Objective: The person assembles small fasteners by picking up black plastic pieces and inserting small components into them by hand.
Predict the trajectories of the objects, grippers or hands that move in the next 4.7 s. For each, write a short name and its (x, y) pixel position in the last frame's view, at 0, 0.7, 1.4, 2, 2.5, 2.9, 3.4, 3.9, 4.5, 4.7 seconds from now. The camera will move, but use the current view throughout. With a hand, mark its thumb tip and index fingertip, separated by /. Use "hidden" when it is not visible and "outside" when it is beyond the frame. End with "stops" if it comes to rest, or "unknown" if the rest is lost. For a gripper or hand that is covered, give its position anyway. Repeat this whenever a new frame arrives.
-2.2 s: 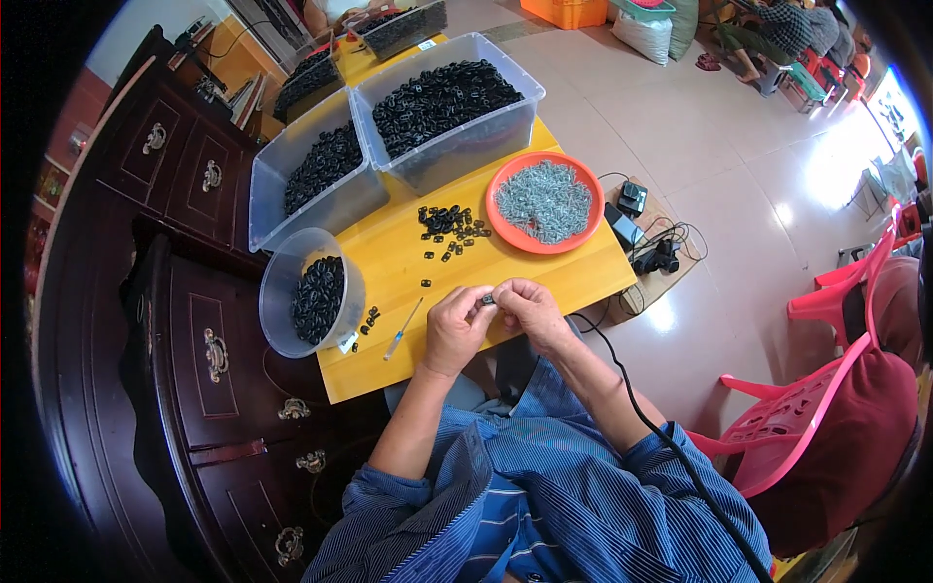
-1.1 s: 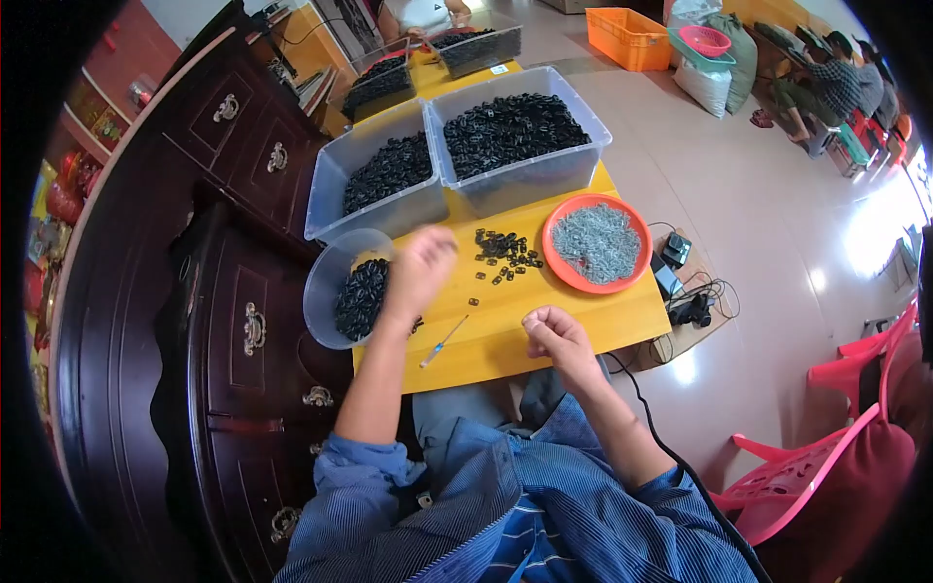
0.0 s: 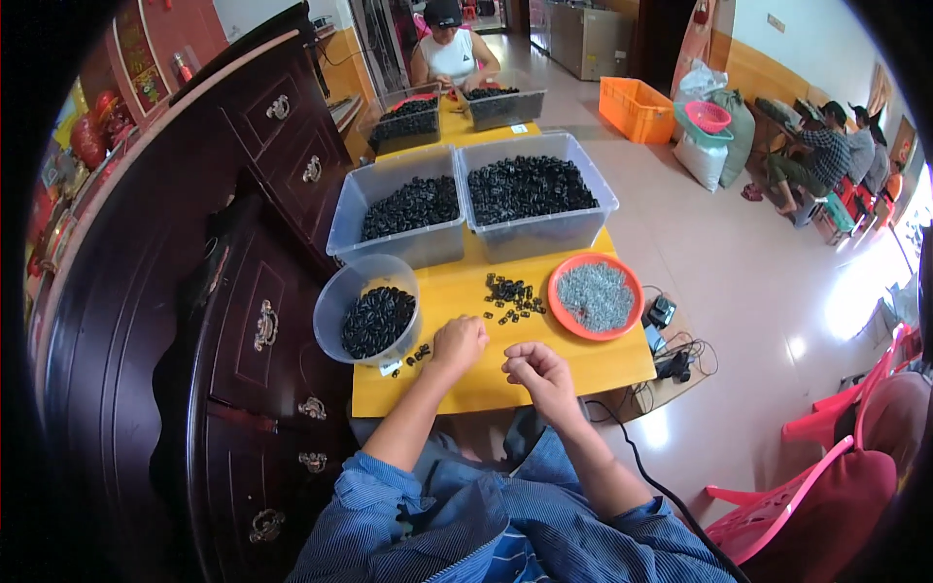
small black plastic piece: (497, 349) (514, 367) (551, 348) (559, 353) (554, 360) (545, 367) (550, 364) (561, 359) hidden hidden
left hand: (485, 339)/(480, 338) (508, 366)/(509, 372) (492, 369)/(491, 374) (493, 376)/(492, 380) (496, 376)/(496, 379) (539, 370)/(537, 372) (545, 362)/(543, 367) (552, 353)/(550, 355) (572, 320)/(569, 316) (572, 317)/(568, 314)
right hand: (514, 362)/(510, 356) (513, 373)/(513, 373) (548, 350)/(544, 358) (561, 354)/(557, 367) (560, 362)/(555, 373) (551, 368)/(551, 380) (548, 371)/(549, 373) (557, 367)/(560, 363) stops

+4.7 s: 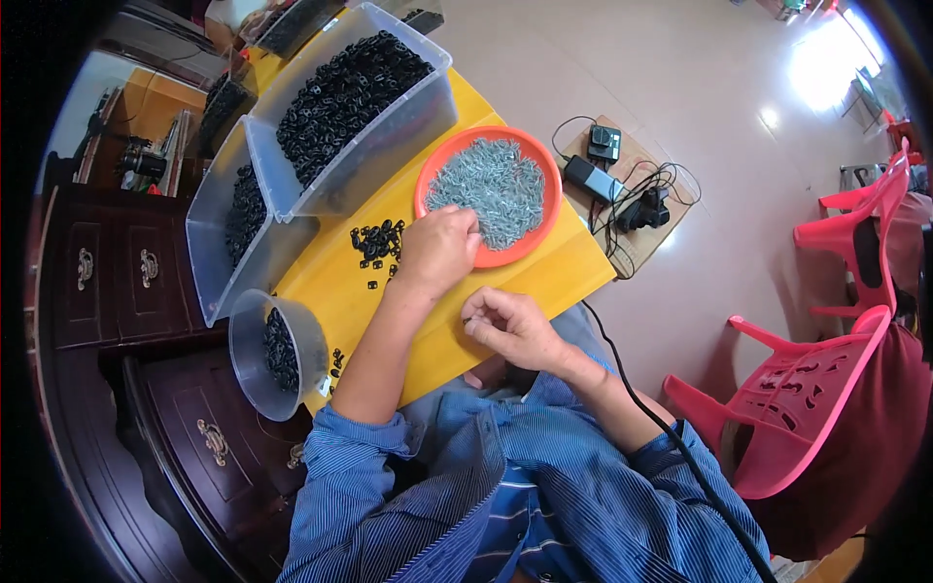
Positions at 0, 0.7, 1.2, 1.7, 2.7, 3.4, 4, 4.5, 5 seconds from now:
small black plastic piece: hidden hidden hidden hidden hidden hidden (416, 290) (435, 304) (433, 311)
small metal pin: hidden (458, 244) (451, 303) (454, 305) hidden hidden hidden hidden hidden
left hand: (477, 236)/(470, 234) (453, 243)/(456, 247) (445, 301)/(446, 302) (449, 307)/(449, 306) (388, 258)/(381, 247) (397, 247)/(391, 242) (411, 292)/(415, 291) (438, 314)/(433, 293) (436, 317)/(433, 306)
right hand: (472, 326)/(472, 321) (475, 304)/(476, 297) (463, 306)/(465, 295) stops

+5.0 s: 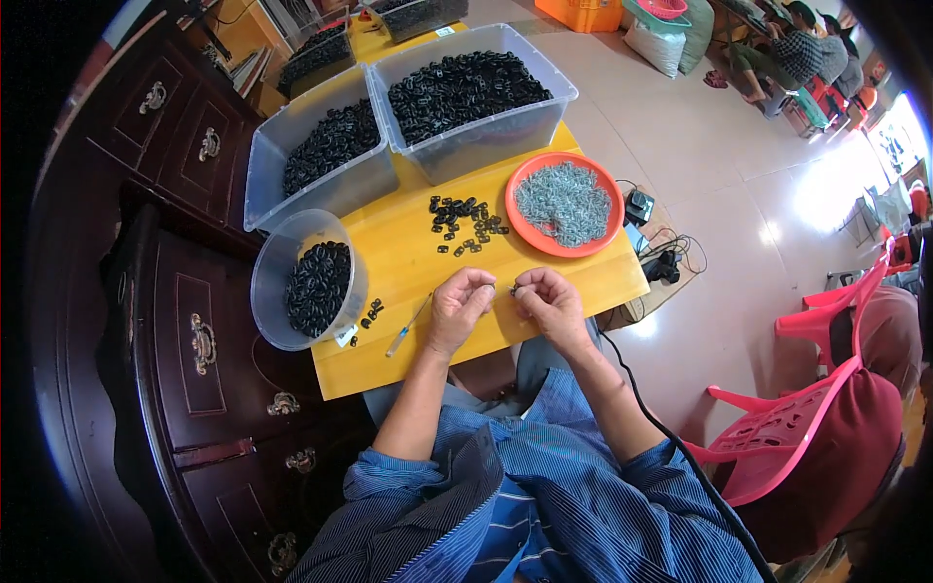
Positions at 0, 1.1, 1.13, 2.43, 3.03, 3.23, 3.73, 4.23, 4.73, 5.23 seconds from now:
left hand: (492, 292)/(493, 281) (484, 291)/(485, 289) (484, 291)/(484, 290) (501, 303)/(500, 282) stops

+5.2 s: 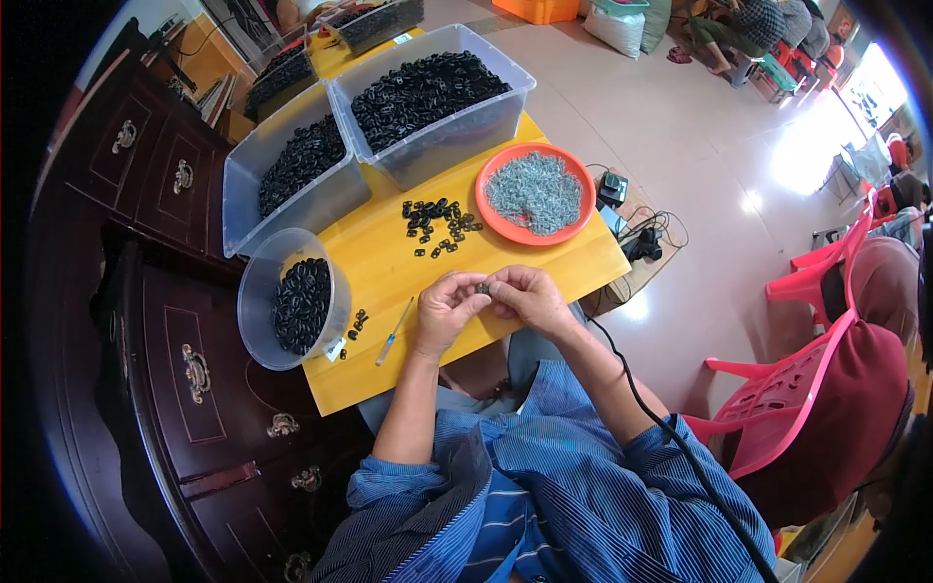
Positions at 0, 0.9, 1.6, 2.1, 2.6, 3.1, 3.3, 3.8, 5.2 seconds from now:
left hand: (489, 300)/(486, 280) (491, 302)/(480, 270) (486, 296)/(478, 279) (487, 297)/(481, 281) (482, 298)/(479, 283) (478, 299)/(476, 285) (476, 300)/(474, 284) (476, 299)/(470, 285) (323, 210)/(304, 175)

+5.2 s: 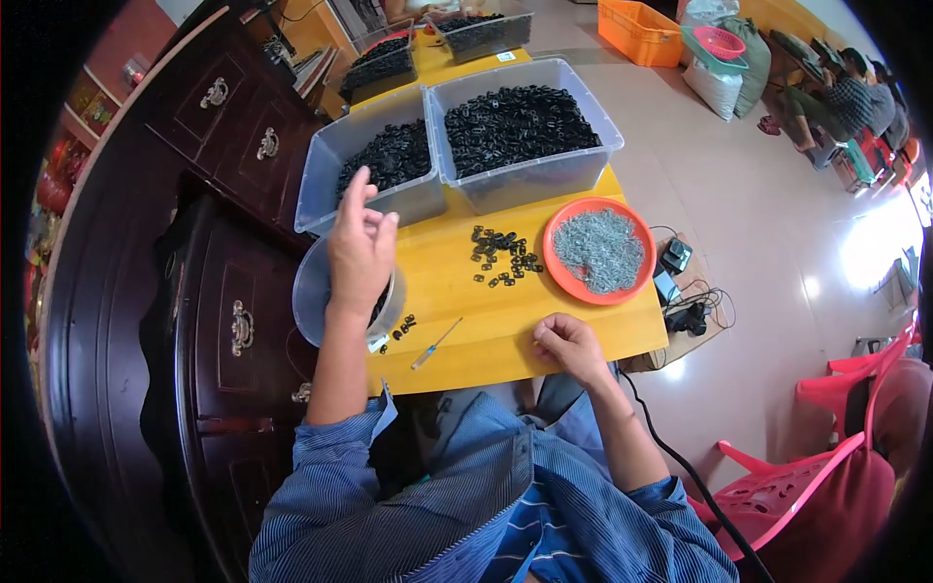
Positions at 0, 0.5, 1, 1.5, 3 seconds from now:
left hand: (398, 222)/(386, 186) (495, 261)/(495, 243) (499, 256)/(496, 249) (485, 262)/(484, 255) (499, 245)/(494, 243)
right hand: (539, 331)/(537, 336) (537, 328)/(537, 334) (535, 328)/(534, 334) (535, 328)/(534, 334) (412, 379)/(408, 366)

